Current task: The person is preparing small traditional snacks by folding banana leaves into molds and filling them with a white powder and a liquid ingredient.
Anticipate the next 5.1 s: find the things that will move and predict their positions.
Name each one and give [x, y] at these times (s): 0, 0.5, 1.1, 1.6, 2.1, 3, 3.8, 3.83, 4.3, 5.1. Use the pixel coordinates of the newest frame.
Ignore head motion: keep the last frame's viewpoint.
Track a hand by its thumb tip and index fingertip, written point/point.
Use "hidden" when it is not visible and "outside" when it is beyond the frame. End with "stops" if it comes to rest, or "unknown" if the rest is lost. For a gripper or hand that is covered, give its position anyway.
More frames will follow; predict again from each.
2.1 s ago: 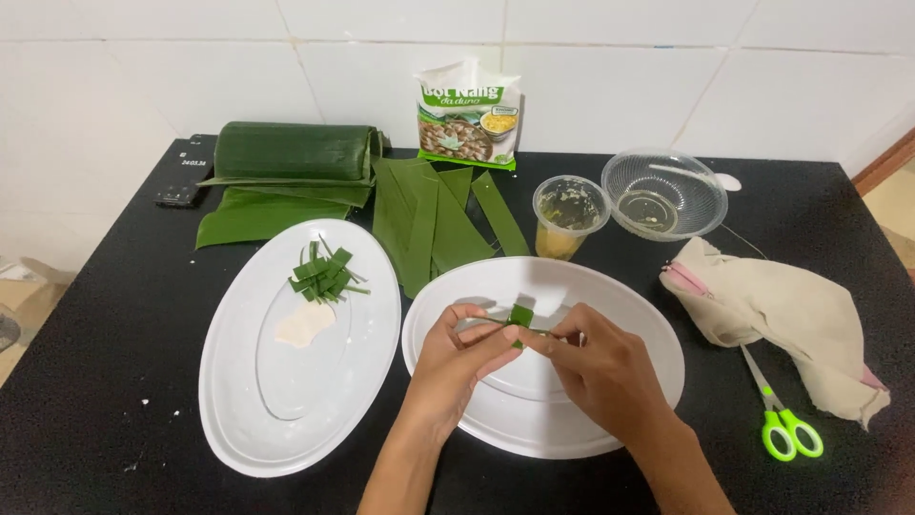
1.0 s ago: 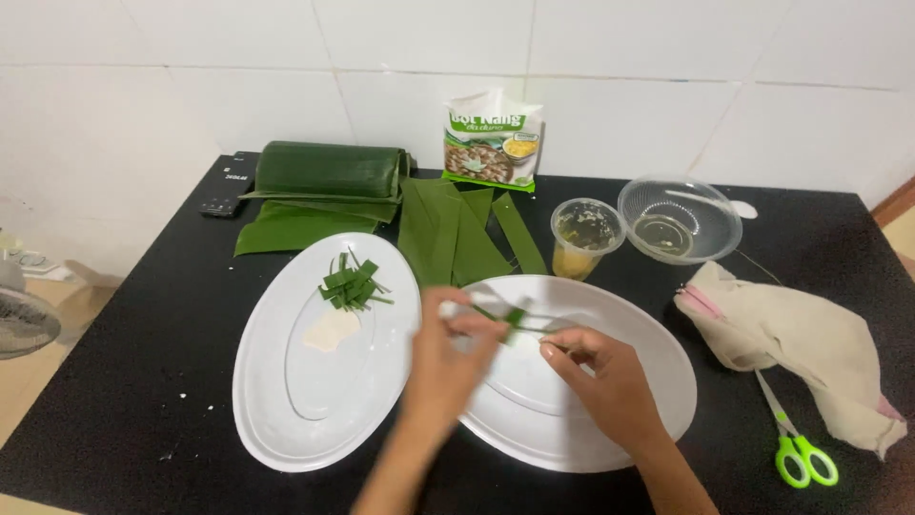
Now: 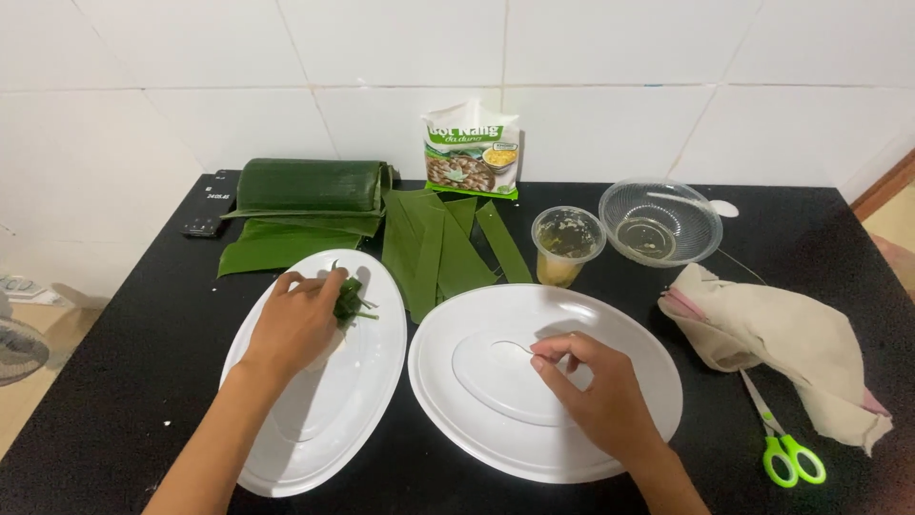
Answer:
thin leaf fibre: [515, 343] [519, 347] [518, 344] [526, 371] [532, 382] [528, 363] hidden hidden hidden hidden
long banana leaf strip: [503, 243] [503, 243] [503, 243] [503, 243] [509, 250] [487, 272] [540, 320] [542, 325] [540, 355] [540, 355]
left hand: [314, 312]/[341, 278] [348, 271]/[361, 258] [413, 238]/[404, 248] [485, 327]/[475, 305] [509, 247]/[478, 225] [497, 277]/[437, 220] [542, 321]/[552, 314] [541, 322]/[551, 319] [529, 318]/[552, 334] [540, 344]/[544, 349]
right hand: [538, 364]/[533, 351] [545, 373]/[542, 355] [546, 372]/[546, 359] [555, 400]/[557, 404] [558, 415]/[567, 418] [545, 383]/[549, 389] [546, 321]/[549, 304] [550, 320]/[552, 305] [565, 332]/[559, 318] [575, 328]/[566, 308]

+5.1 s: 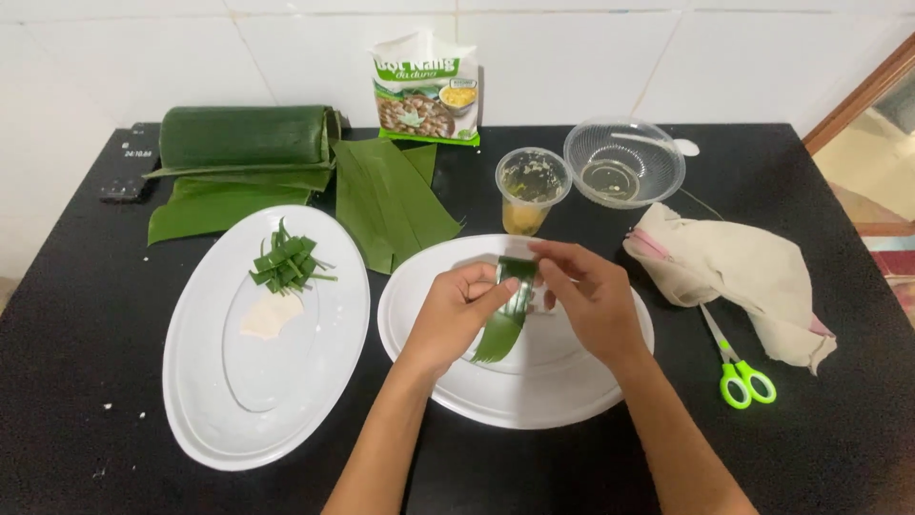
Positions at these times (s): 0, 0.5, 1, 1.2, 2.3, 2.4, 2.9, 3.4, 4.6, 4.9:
left hand: [507, 293]/[511, 298] [530, 294]/[525, 290] [520, 297]/[513, 304] [525, 299]/[513, 310] [533, 305]/[520, 308] [535, 306]/[525, 307] [534, 306]/[527, 305] [530, 306]/[527, 305] [535, 313]/[530, 310] [520, 279]/[518, 278]
right hand: [542, 274]/[532, 254] [534, 277]/[536, 244] [533, 277]/[537, 244] [534, 277]/[538, 245] [532, 283]/[543, 242] [531, 283]/[543, 241] [533, 286]/[543, 241] [538, 285]/[543, 247] [537, 274]/[544, 250] [526, 294]/[529, 274]

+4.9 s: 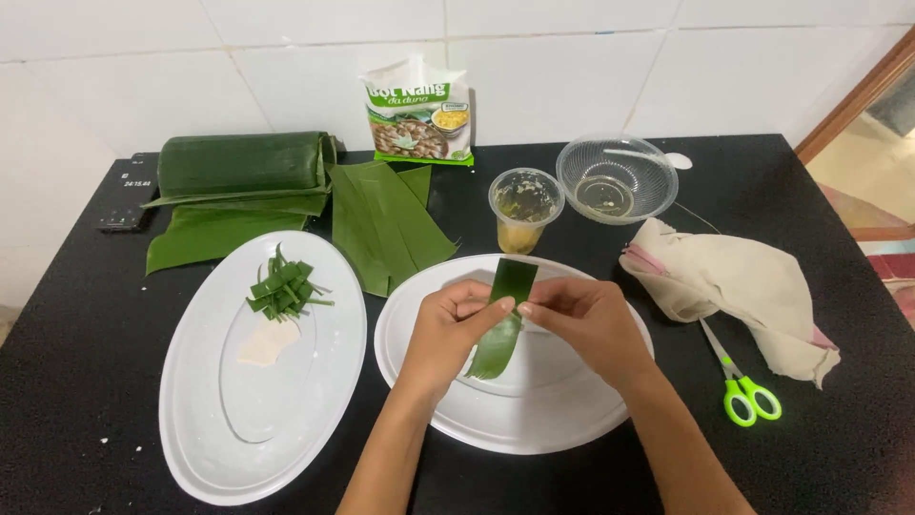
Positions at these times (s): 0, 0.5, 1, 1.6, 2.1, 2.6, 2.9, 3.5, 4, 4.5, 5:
long banana leaf strip: [503, 316] [503, 322] [505, 319] [501, 319] [512, 327] [522, 307] [527, 315] [527, 320] [509, 287] [519, 295] [502, 310]
left hand: [516, 301]/[515, 299] [499, 299]/[517, 295] [502, 298]/[511, 289] [494, 308]/[492, 276] [506, 317]/[499, 278] [518, 319]/[510, 284] [521, 325]/[513, 290] [523, 332]/[520, 296] [501, 303]/[505, 265] [512, 308]/[524, 304] [519, 329]/[514, 310]
right hand: [524, 314]/[526, 294] [532, 298]/[526, 291] [526, 304]/[512, 307] [531, 305]/[515, 301] [525, 302]/[523, 292] [532, 295]/[527, 288] [529, 298]/[523, 292] [528, 297]/[525, 293] [717, 383]/[722, 366] [594, 368]/[592, 331] [522, 332]/[508, 306]

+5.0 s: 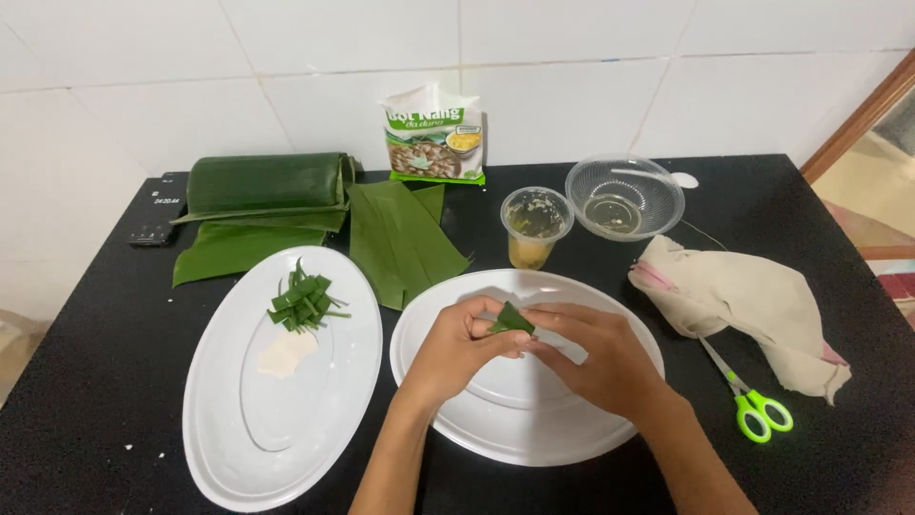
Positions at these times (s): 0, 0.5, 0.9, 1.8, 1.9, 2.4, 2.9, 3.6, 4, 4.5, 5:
long banana leaf strip: [512, 322] [548, 321] [541, 325] [507, 300] [503, 293] [498, 300] [464, 277] [493, 330] [497, 334] stops
green-handled scissors: [742, 389] [742, 389] [742, 389] [741, 390] [740, 396] [756, 399] [555, 360] [516, 413] stops
left hand: [528, 341]/[523, 322] [538, 374]/[532, 351] [539, 352]/[519, 308] [515, 333]/[519, 292] [513, 333]/[517, 290] [508, 333]/[514, 292] [464, 345]/[485, 293] [476, 388]/[518, 350] stops
right hand: [531, 343]/[517, 318] [569, 305]/[565, 290] [573, 296]/[561, 283] [755, 425]/[756, 399] [756, 431]/[759, 401] [777, 432]/[757, 383] [558, 413]/[540, 367] [521, 459]/[517, 446] stops

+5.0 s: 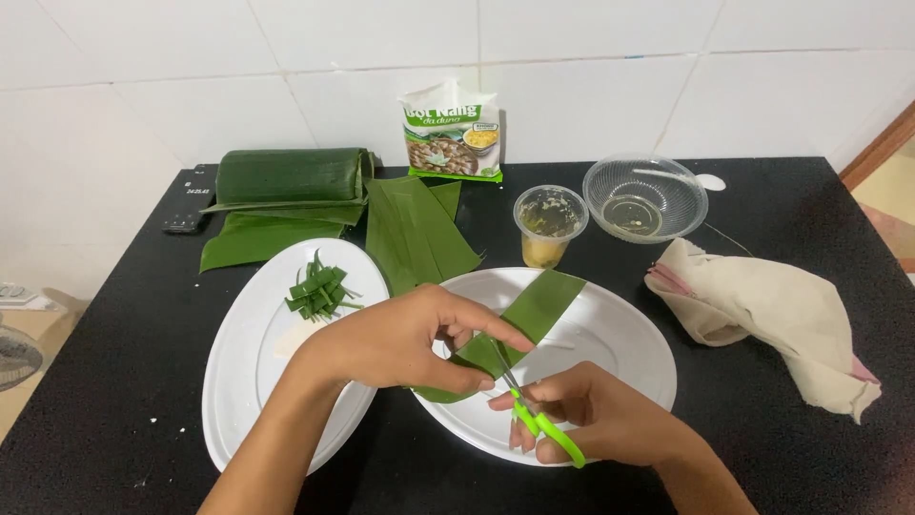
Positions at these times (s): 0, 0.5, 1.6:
right hand: [527, 455]/[522, 449] [526, 451]/[494, 418] [525, 451]/[513, 442]

